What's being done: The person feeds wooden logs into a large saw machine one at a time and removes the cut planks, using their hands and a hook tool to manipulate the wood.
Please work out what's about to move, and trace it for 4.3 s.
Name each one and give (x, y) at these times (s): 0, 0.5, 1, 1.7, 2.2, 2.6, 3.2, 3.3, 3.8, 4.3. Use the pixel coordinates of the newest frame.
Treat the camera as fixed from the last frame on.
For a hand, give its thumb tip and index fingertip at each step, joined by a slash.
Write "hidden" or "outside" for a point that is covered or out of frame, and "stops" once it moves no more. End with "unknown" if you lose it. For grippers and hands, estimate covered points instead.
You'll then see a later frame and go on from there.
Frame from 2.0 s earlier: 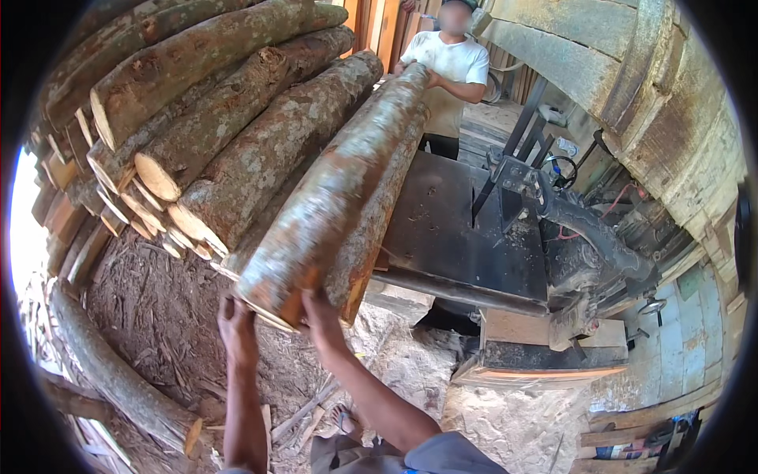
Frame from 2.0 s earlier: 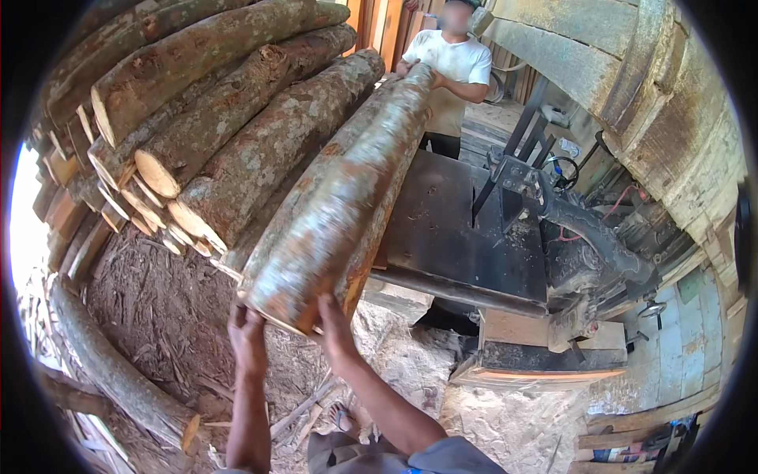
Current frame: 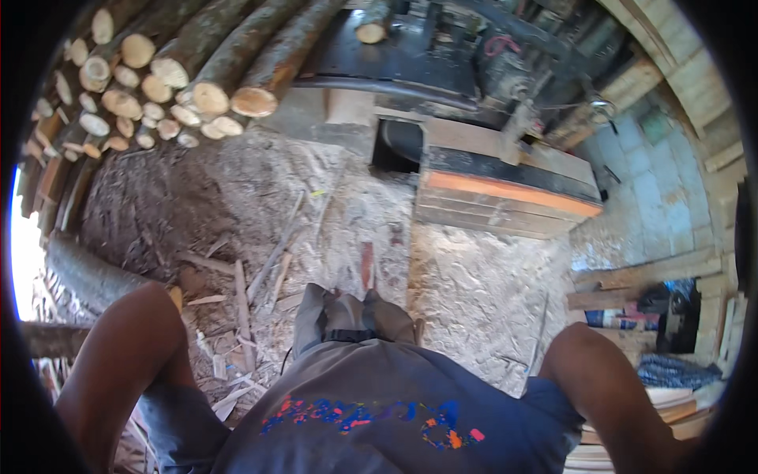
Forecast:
mottled bark log: (375, 21) (375, 21) (375, 21) (375, 21) (375, 21) (375, 21) (382, 23) (387, 24) (382, 44) (375, 75)
long bark slab: hidden hidden hidden hidden hidden hidden hidden hidden (397, 70) (392, 99)

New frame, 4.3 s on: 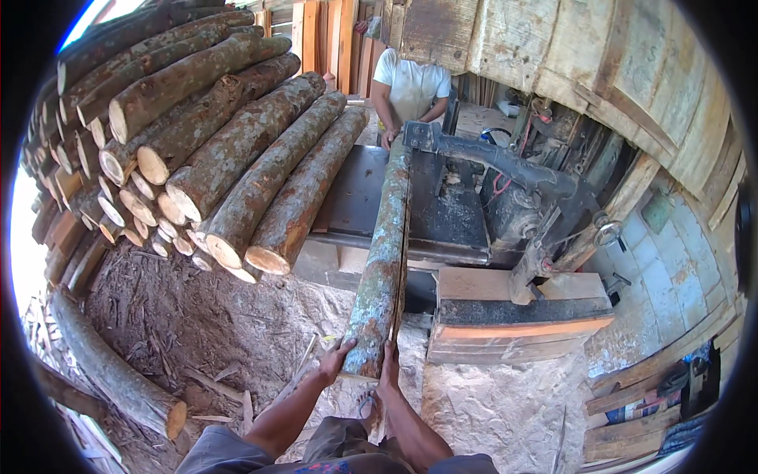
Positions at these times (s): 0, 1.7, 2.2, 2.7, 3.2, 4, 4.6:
mottled bark log: (385, 255) (412, 145) (412, 145) (412, 145) (412, 145) (390, 200) (389, 220)
long bark slab: (402, 267) (428, 344) hidden hidden hidden hidden hidden
left hand: (352, 341)/(351, 337) (340, 233)/(344, 234) (432, 428)/(431, 421) (376, 446)/(369, 438) (321, 436)/(315, 433) (371, 225)/(359, 230) (366, 290)/(357, 287)
right hand: (390, 344)/(387, 340) outside unknown

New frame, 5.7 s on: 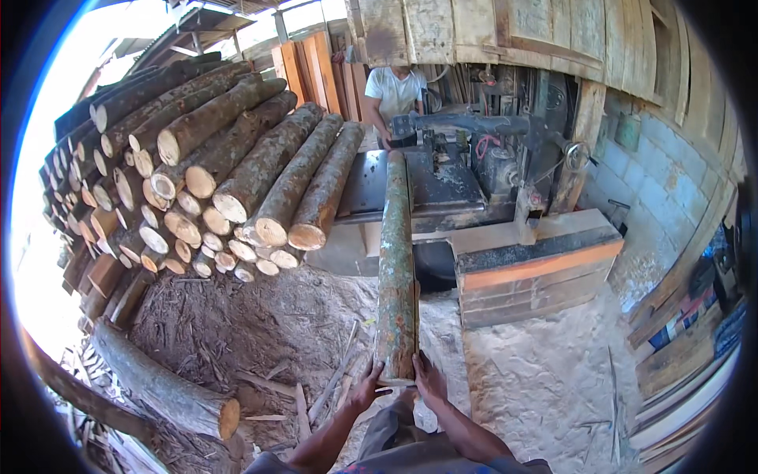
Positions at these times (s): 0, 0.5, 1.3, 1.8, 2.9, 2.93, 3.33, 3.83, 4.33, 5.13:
mottled bark log: (397, 261) (398, 254) (411, 141) (411, 141) (411, 141) (411, 141) (411, 141) (411, 141) (414, 163) (417, 191)
short pointed bark offcut: hidden (475, 354) (471, 358) outside hidden hidden hidden hidden hidden hidden
long bark slab: hidden hidden hidden hidden hidden hidden hidden (400, 173) (405, 183) (406, 212)
left hand: (376, 368)/(370, 362) (407, 381)/(391, 370) (357, 225)/(362, 238) (428, 337)/(418, 338) (480, 401)/(476, 396) (473, 396)/(469, 390) (384, 337)/(374, 340) (404, 243)/(397, 249) (411, 200)/(402, 206) (423, 258)/(407, 264)
right hand: (412, 359)/(420, 355) (490, 380)/(494, 369) (479, 374)/(477, 376) outside (482, 437)/(478, 437) (486, 429)/(482, 428) (467, 351)/(465, 354) (439, 221)/(439, 229) (428, 194)/(430, 206) (439, 262)/(439, 265)

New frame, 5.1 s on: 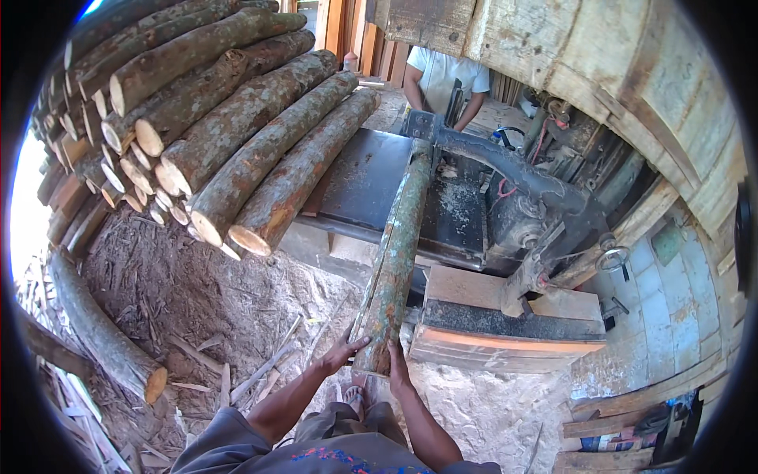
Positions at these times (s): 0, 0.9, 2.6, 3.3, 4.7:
mottled bark log: (397, 255) (323, 440) (395, 164) stops
long bark slab: (379, 255) (319, 373) outside hidden hidden
left hand: (373, 339)/(357, 322) outside/(289, 461) outside (244, 402)/(246, 395) (317, 298)/(317, 298)
right hand: (393, 342)/(396, 333) outside/(328, 469) unknown

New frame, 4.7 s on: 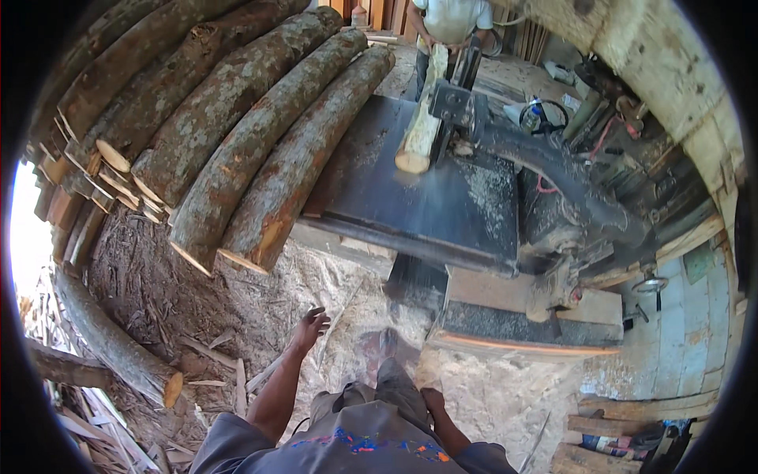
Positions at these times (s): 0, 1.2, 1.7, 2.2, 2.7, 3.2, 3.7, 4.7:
mottled bark log: (424, 118) (405, 188) (401, 204) (391, 229) (378, 266) (372, 305) (373, 210) hidden
thin wood strip: hidden (420, 224) (420, 224) (420, 224) (420, 224) (420, 224) (414, 258) hidden
left hand: (324, 316)/(323, 311) (374, 248)/(365, 234) (356, 314)/(345, 291) (333, 384)/(324, 355) (312, 443)/(305, 413) (309, 471)/(301, 443) (338, 290)/(330, 269) (352, 446)/(352, 436)
right hand: (420, 391)/(421, 391) (396, 256)/(408, 254) (375, 319)/(390, 306) (353, 388)/(371, 370) (332, 447)/(353, 428) outside/(347, 457) (384, 355)/(407, 351) outside

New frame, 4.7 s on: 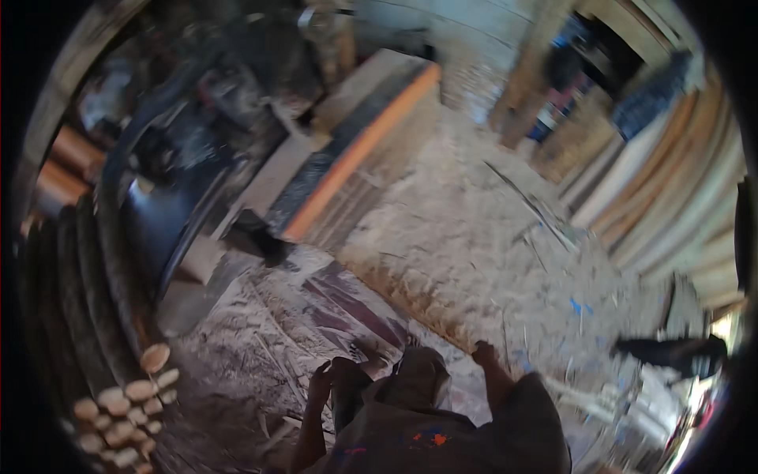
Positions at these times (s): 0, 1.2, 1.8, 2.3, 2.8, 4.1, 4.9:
mottled bark log: hidden (167, 202) (174, 226) (178, 254) (204, 302) (161, 229) (161, 229)
pale sawn plank: hidden (182, 196) (183, 212) (194, 236) (223, 269) (277, 286) (247, 178)
left hand: (331, 369)/(330, 362) (166, 244)/(166, 248) (192, 286)/(192, 285) (228, 338)/(225, 334) (271, 397)/(262, 383) (240, 266)/(238, 260) (302, 374)/(302, 376)
right hand: (471, 355)/(475, 344) (189, 215)/(201, 211) (209, 268)/(219, 252) (256, 312)/(261, 296) (303, 354)/(302, 337) (456, 360)/(461, 372) (308, 213)/(324, 230)

